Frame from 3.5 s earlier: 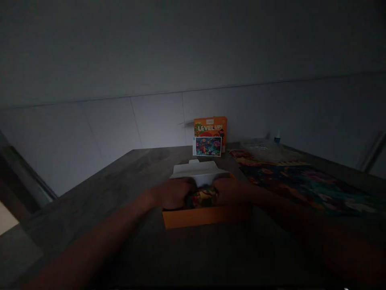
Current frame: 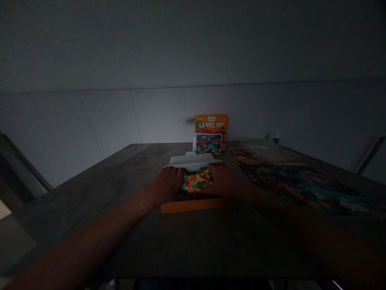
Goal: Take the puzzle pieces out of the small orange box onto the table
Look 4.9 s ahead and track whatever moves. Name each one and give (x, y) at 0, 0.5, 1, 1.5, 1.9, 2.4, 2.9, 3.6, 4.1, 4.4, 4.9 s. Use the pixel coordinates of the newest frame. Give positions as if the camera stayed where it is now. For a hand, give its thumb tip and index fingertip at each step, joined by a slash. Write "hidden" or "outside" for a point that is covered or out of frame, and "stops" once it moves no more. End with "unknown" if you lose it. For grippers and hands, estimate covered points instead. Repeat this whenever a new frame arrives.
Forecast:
small orange box with white lid: (200, 191) (199, 167) stops
pile of colorful puzzle pieces: (197, 182) (197, 181) (199, 181) (200, 182) (200, 184) (202, 184) (203, 178) (201, 191) (199, 186) (199, 186) (198, 190)
left hand: (185, 198)/(183, 177) (188, 193)/(182, 174) (199, 195)/(186, 171) (195, 194)/(188, 181) (195, 195)/(188, 181) (195, 192)/(189, 183) (194, 181)/(190, 177) (196, 202)/(194, 188) (197, 199)/(196, 180) (197, 198)/(195, 181) (192, 203)/(195, 180)
right hand: (199, 193)/(207, 177) (197, 191)/(204, 175) (199, 191)/(203, 178) (199, 192)/(201, 178) (203, 195)/(203, 180) (203, 191)/(206, 182) (204, 180)/(205, 173) (204, 200)/(206, 189) (202, 196)/(201, 183) (202, 195)/(205, 185) (204, 203)/(197, 181)

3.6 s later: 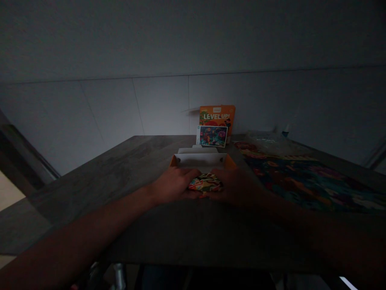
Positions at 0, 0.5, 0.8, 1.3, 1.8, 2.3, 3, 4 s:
left hand: (199, 194)/(197, 180) (201, 191)/(200, 173) stops
right hand: (208, 193)/(210, 181) (205, 188)/(205, 176) (206, 187)/(209, 177) (207, 195)/(201, 173) stops

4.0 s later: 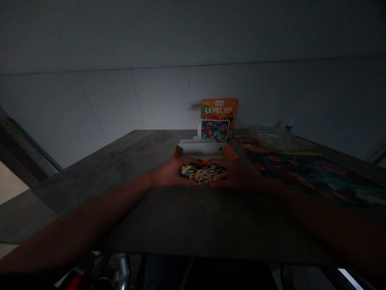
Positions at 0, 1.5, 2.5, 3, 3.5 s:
small orange box with white lid: (205, 154) (205, 154) (206, 153) (178, 154) (156, 150)
left hand: (198, 185)/(202, 165) (207, 187)/(211, 158) (192, 164)/(196, 158) (161, 163)/(164, 156) (149, 148)/(148, 141)

